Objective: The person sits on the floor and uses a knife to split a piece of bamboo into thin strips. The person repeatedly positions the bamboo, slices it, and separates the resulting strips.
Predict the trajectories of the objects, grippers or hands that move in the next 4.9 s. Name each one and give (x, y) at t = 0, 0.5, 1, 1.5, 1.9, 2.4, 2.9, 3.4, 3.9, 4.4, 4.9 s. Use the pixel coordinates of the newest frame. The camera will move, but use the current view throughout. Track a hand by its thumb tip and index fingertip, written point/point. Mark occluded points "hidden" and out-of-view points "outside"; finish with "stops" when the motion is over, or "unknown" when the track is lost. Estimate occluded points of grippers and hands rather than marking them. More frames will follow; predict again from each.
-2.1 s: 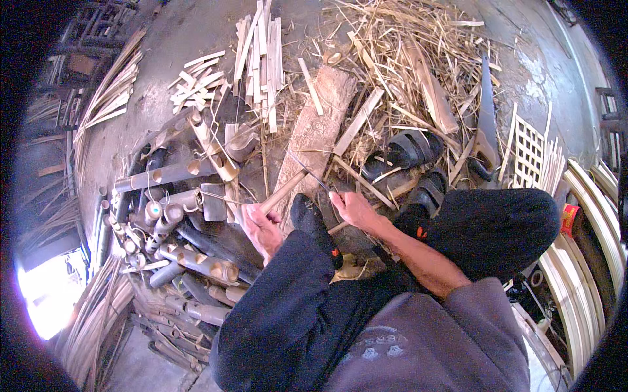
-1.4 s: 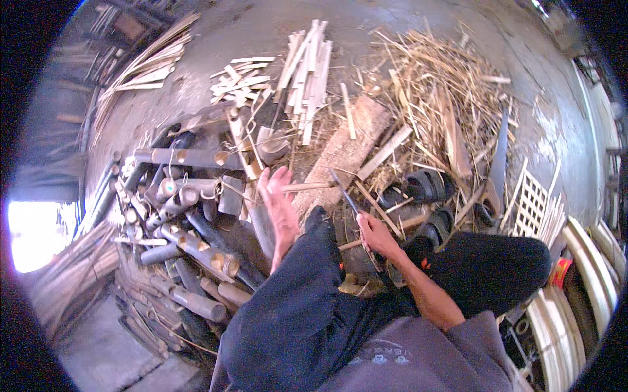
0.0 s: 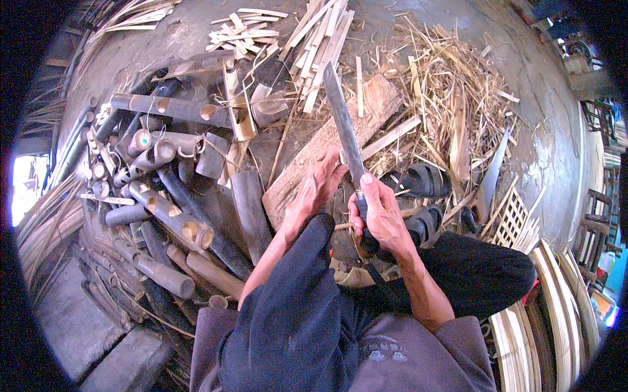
long knife with dark handle: (347, 142) (347, 143) (349, 146) (343, 145) (343, 141) (347, 136) (336, 143) (329, 133) (323, 139) (349, 168) (347, 183)
short flat bamboo strip: (342, 157) (342, 157) (344, 158) (339, 157) (344, 158) (347, 158) (331, 167) (346, 155) (348, 148) (340, 154) (246, 130)
left hand: (346, 168)/(346, 156) (346, 167)/(347, 153) (347, 167)/(348, 154) (340, 167)/(338, 155) (346, 166)/(344, 154) (348, 170)/(346, 160) (321, 185)/(315, 163) (361, 159)/(351, 142) (361, 147)/(351, 142) (356, 150)/(349, 147) (242, 129)/(238, 136)
right hand: (367, 173)/(355, 201) (366, 175)/(355, 199) (363, 178)/(349, 192) (355, 180)/(346, 164) (355, 181)/(354, 160) (359, 188)/(356, 166) (351, 184)/(353, 163) (347, 182)/(348, 166) (347, 185)/(353, 180) (353, 188)/(357, 175) (359, 211)/(361, 191)

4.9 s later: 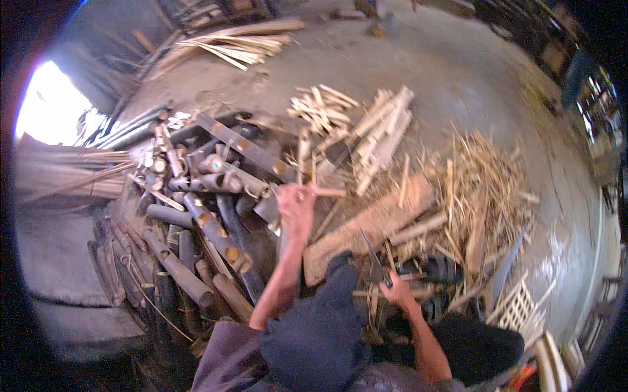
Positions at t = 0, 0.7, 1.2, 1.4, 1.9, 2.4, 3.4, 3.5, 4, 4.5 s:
long knife with dark handle: (377, 260) (345, 243) (367, 248) (371, 256) (383, 262) (442, 219) (387, 239) (376, 238) (378, 243) (380, 246)
short flat bamboo strip: (316, 192) (345, 231) (342, 230) (345, 233) (346, 208) (364, 248) (343, 215) (334, 222) (345, 245) (353, 258)
left hand: (313, 190)/(308, 195) (338, 220)/(333, 225) (349, 220)/(349, 222) (348, 222)/(348, 226) (365, 222)/(365, 218) (359, 260)/(370, 247) (345, 234)/(348, 231) (344, 229)/(345, 227) (350, 224)/(354, 213) (362, 237)/(362, 223)
right hand: (381, 285)/(387, 269) (352, 276)/(359, 270) (365, 275)/(370, 270) (367, 278)/(371, 277) (377, 277)/(383, 270) (435, 220)/(440, 226) (384, 262)/(395, 255) (376, 254)/(388, 242) (364, 271)/(361, 281) (363, 273)/(361, 290)

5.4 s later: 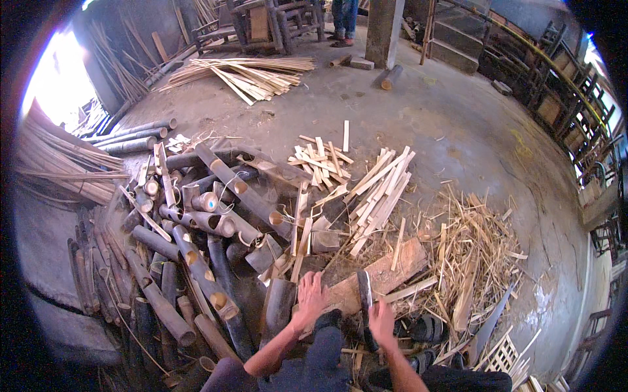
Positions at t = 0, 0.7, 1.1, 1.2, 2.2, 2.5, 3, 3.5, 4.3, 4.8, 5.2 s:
long knife with dark handle: (367, 299) (379, 311) (378, 321) (373, 323) (374, 319) (372, 321) (371, 317) (356, 323) (348, 302) (457, 284) (402, 295)
long pale bamboo strip: (301, 250) (301, 250) (301, 250) (301, 250) (295, 242) (314, 246) (335, 293) (347, 302) (355, 294) (337, 296) (358, 278)
left hand: (326, 287)/(320, 274) (310, 273)/(310, 274) (312, 277)/(310, 269) (307, 278)/(306, 268) (302, 260)/(290, 241) (314, 249)/(310, 244) (310, 275)/(316, 273) (319, 286)/(323, 291) (348, 303)/(346, 306) (336, 318)/(344, 292) (357, 278)/(364, 273)
right hand: (371, 306)/(380, 298) (376, 336)/(376, 335) (368, 342)/(370, 341) (364, 344)/(366, 342) (364, 343)/(369, 340) (362, 341)/(365, 341) (364, 340)/(369, 339) (350, 339)/(351, 341) (363, 332)/(373, 323) (440, 297)/(443, 301) (392, 331)/(400, 311)

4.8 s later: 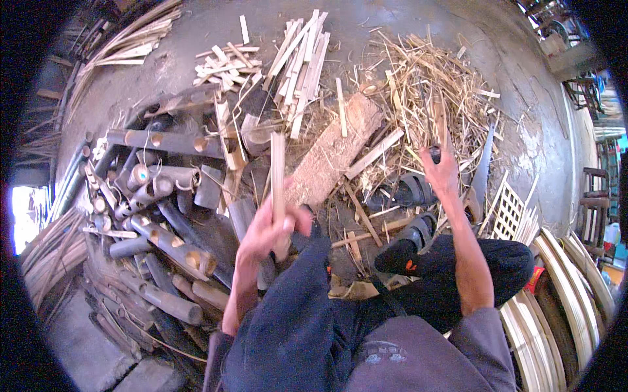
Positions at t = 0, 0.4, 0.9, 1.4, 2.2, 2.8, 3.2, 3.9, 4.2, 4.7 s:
long knife with dark handle: (436, 132) (370, 161) (342, 160) (346, 163) (342, 161) (343, 156) (340, 151) (333, 146) (338, 148) (326, 163)
long pale bamboo strip: (279, 191) (306, 159) (328, 169) (335, 169) (336, 170) (340, 172) (343, 172) (339, 172) (342, 171) (324, 179)
left hand: (294, 217)/(297, 181) (308, 158)/(316, 149) (326, 172)/(339, 176) (333, 174)/(346, 175) (336, 174)/(347, 177) (336, 172)/(348, 176) (337, 170)/(348, 170) (334, 169)/(344, 171) (335, 168)/(346, 172) (300, 171)/(308, 156)
right hand: (420, 152)/(427, 156) (374, 208)/(376, 180) (362, 185)/(353, 217) (366, 187)/(357, 219) (358, 195)/(350, 183) (360, 196)/(350, 179) (356, 193)/(351, 177) (352, 194)/(347, 173) (353, 191)/(351, 171) (346, 200)/(343, 176)

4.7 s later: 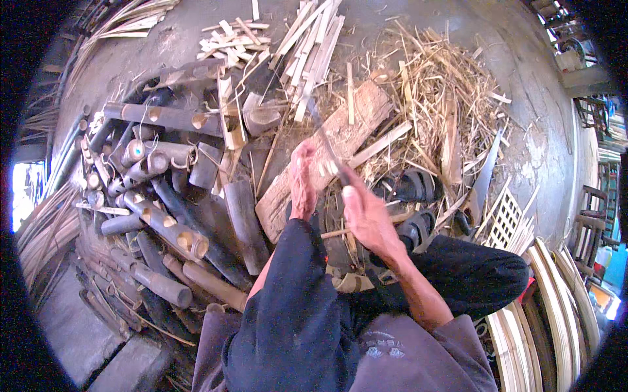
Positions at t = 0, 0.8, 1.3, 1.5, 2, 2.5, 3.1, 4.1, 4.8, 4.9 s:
long knife with dark handle: (330, 152) (339, 146) (380, 134) (356, 139) (351, 138) (328, 141) (328, 151) (355, 173) (322, 184) (314, 194)
long pale bamboo strip: (325, 168) (346, 165) (308, 148) (323, 155) (327, 160) (336, 141) (341, 128) (313, 155) (295, 171) (295, 172)
pale split bamboo strip: hidden hidden hidden hidden hidden hidden hidden (361, 135) (394, 145) (394, 145)
left hand: (301, 158)/(310, 143) (337, 179)/(333, 171) (311, 166)/(311, 156) (321, 170)/(321, 165) (315, 167)/(323, 176) (320, 152)/(300, 131) (354, 131)/(345, 115) (316, 129)/(314, 119) (261, 165)/(278, 170) (264, 166)/(280, 172)
right hand: (348, 192)/(346, 167) (356, 195)/(357, 168) (376, 182)/(370, 185) (354, 181)/(351, 184) (349, 189)/(344, 173) (334, 178)/(338, 154) (335, 182)/(332, 162) (352, 190)/(360, 176) (327, 214)/(331, 211) (326, 216)/(330, 215)

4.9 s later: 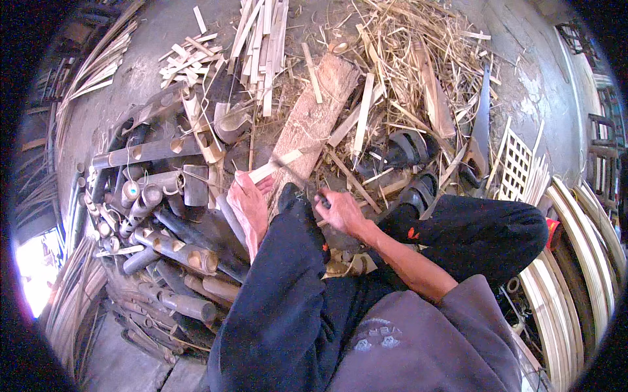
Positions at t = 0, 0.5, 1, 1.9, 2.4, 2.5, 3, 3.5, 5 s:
long knife with dark handle: (302, 182) (330, 161) (327, 168) (341, 158) (299, 184) (326, 176) (328, 173) (297, 191) (344, 175)
long pale bamboo strip: (272, 168) (240, 152) (271, 92) hidden hidden hidden hidden hidden hidden
pale split bamboo strip: (364, 113) (364, 113) (364, 113) (275, 167) (278, 171) (281, 168) (276, 159) (285, 177) hidden
left hand: (238, 172)/(259, 172) (215, 174)/(235, 164) (289, 112)/(284, 105) (249, 178)/(253, 179) (253, 182)/(258, 181) (261, 176)/(265, 176) (291, 152)/(290, 149) (280, 189)/(286, 190) (284, 176)/(288, 168)
right hand: (320, 201)/(324, 199) (341, 185)/(348, 186) (339, 194)/(342, 192) (342, 183)/(346, 184) (324, 205)/(329, 200) (334, 197)/(340, 194) (338, 197)/(343, 194) (329, 209)/(331, 198) (349, 189)/(354, 186)

